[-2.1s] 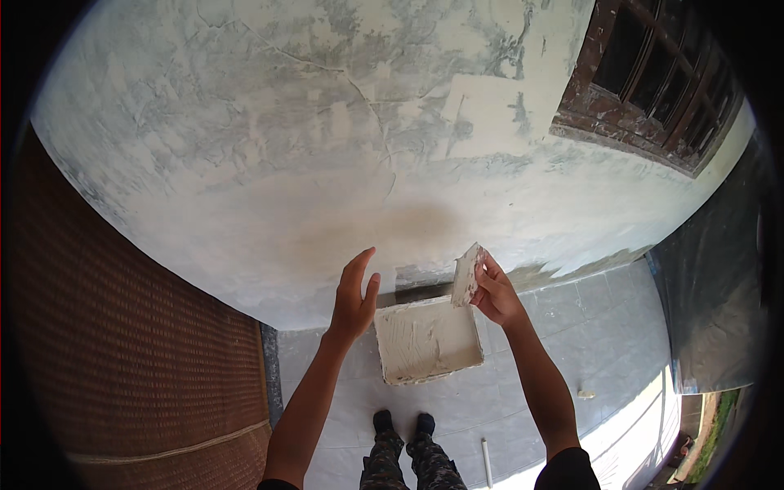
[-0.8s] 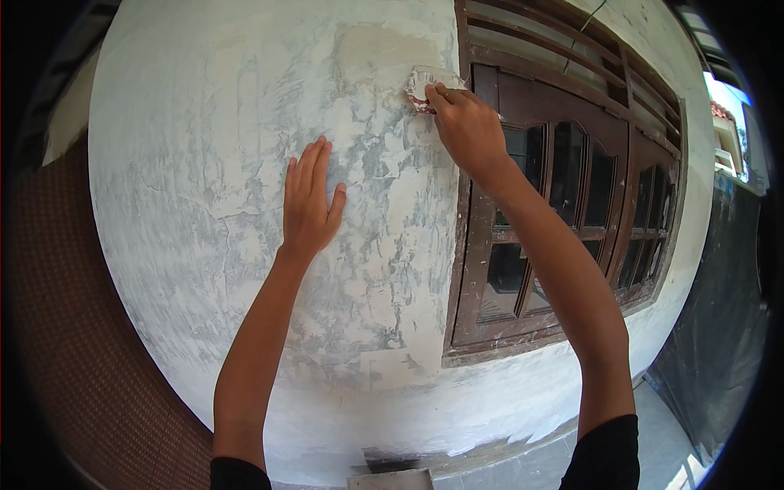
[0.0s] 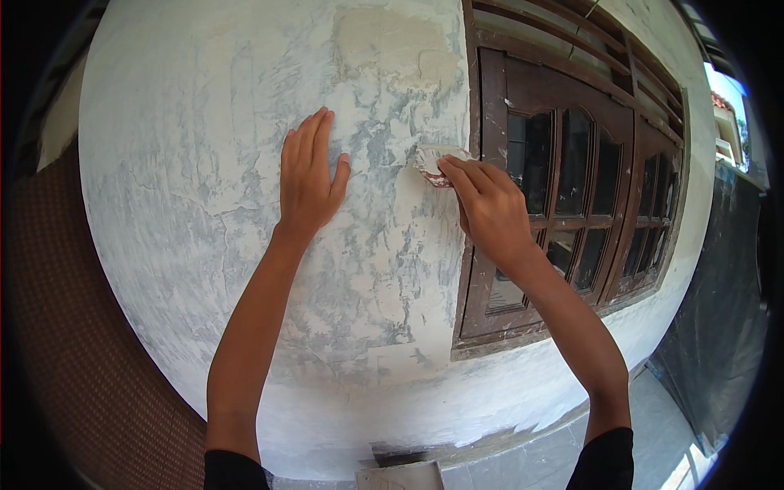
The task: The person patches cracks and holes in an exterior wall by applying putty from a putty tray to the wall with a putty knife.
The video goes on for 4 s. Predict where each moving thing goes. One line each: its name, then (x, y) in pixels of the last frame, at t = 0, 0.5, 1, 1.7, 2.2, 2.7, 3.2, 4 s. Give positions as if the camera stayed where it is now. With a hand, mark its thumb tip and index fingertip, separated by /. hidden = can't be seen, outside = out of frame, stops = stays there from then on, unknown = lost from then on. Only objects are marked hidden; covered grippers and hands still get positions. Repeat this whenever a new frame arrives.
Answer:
red putty knife coated with putty: (437, 164) (472, 52) (493, 34) (493, 34) (501, 37) (483, 35) (453, 56) (476, 60)
right hand: (462, 187)/(453, 168) (476, 34)/(488, 41) (492, 20)/(495, 28) (492, 19)/(509, 26) (497, 19)/(507, 28) (481, 21)/(496, 31) (469, 40)/(481, 48) (478, 49)/(489, 55)

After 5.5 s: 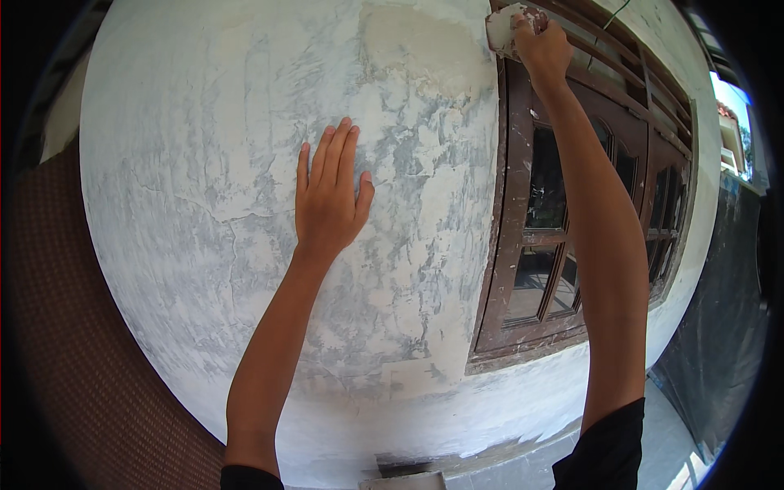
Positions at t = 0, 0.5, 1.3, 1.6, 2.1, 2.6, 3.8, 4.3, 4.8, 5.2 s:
red putty knife coated with putty: (513, 31) (490, 10) (519, 38) (518, 52) (504, 48) (477, 73) (481, 78) (510, 72) (509, 65) (509, 60)
right hand: (509, 13)/(528, 22) outside/(500, 2) (513, 23)/(521, 33) (508, 33)/(525, 42) (506, 36)/(506, 44) (496, 53)/(496, 59) (500, 57)/(496, 57) (513, 57)/(522, 60) (508, 53)/(517, 58) (509, 45)/(515, 53)

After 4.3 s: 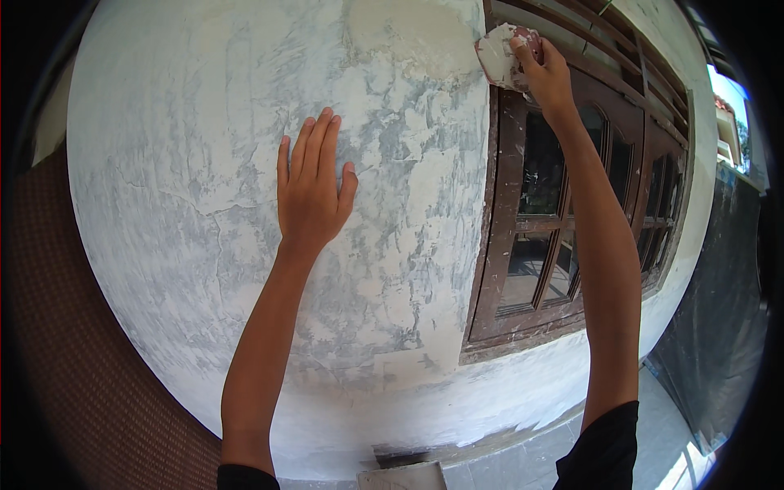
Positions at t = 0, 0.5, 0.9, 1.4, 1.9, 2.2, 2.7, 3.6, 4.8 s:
red putty knife coated with putty: (506, 56) (504, 49) (505, 44) (469, 44) (471, 73) (459, 68) (466, 53) (494, 37) (455, 63)
right hand: (509, 41)/(518, 45) (504, 37)/(513, 42) (505, 28)/(512, 38) (481, 34)/(494, 42) (482, 54)/(492, 59) (483, 45)/(489, 50) (465, 41)/(481, 48) (501, 19)/(511, 30) (478, 39)/(491, 52)

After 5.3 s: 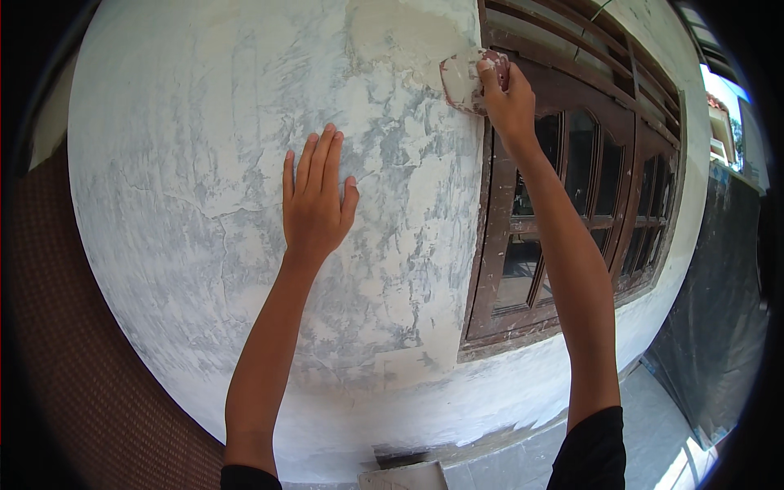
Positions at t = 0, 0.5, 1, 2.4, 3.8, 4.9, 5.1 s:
red putty knife coated with putty: (473, 81) (483, 61) (479, 69) (439, 406) outside outside outside
left hand: (342, 180)/(338, 137) (342, 182)/(338, 139) (342, 181)/(337, 138) (354, 430)/(349, 414) outside stops
right hand: (482, 63)/(490, 73) (490, 45)/(499, 54) (490, 54)/(496, 67) (447, 394)/(444, 397) outside outside outside

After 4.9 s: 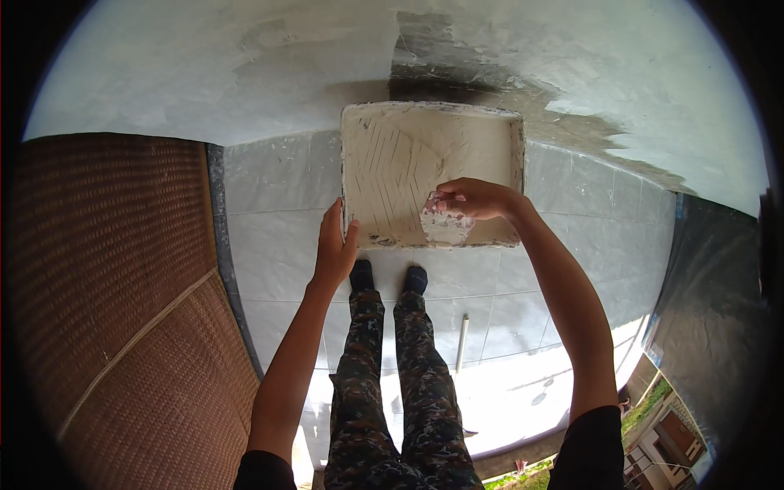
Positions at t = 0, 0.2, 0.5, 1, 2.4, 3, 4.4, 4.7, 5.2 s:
red putty knife coated with putty: (446, 220) (456, 210) (529, 140) hidden hidden hidden hidden hidden hidden
left hand: (354, 222)/(340, 198) (353, 215)/(336, 188) (339, 125)/(324, 81) unknown
right hand: (435, 212)/(430, 207) (458, 192)/(448, 192) (559, 125)/(525, 105) unknown

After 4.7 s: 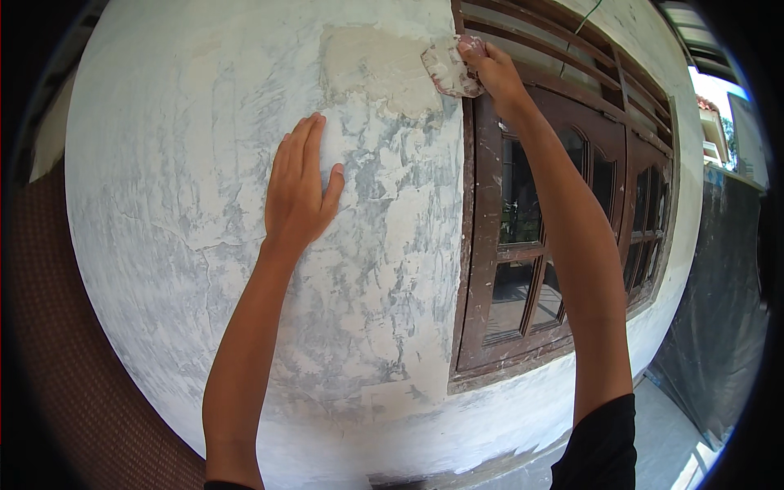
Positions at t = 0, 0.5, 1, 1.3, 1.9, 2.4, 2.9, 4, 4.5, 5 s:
red putty knife coated with putty: (452, 66) (453, 70) (457, 65) (491, 50) (440, 86) (448, 88) (472, 60) (481, 50) (459, 46) (461, 50)
right hand: (463, 42)/(460, 46) (472, 44)/(467, 48) (470, 40)/(471, 44) (493, 34)/(498, 44) (464, 57)/(470, 66) (461, 64)/(472, 73) (476, 42)/(487, 53) (486, 32)/(494, 42) (468, 29)/(472, 39) (465, 35)/(474, 43)

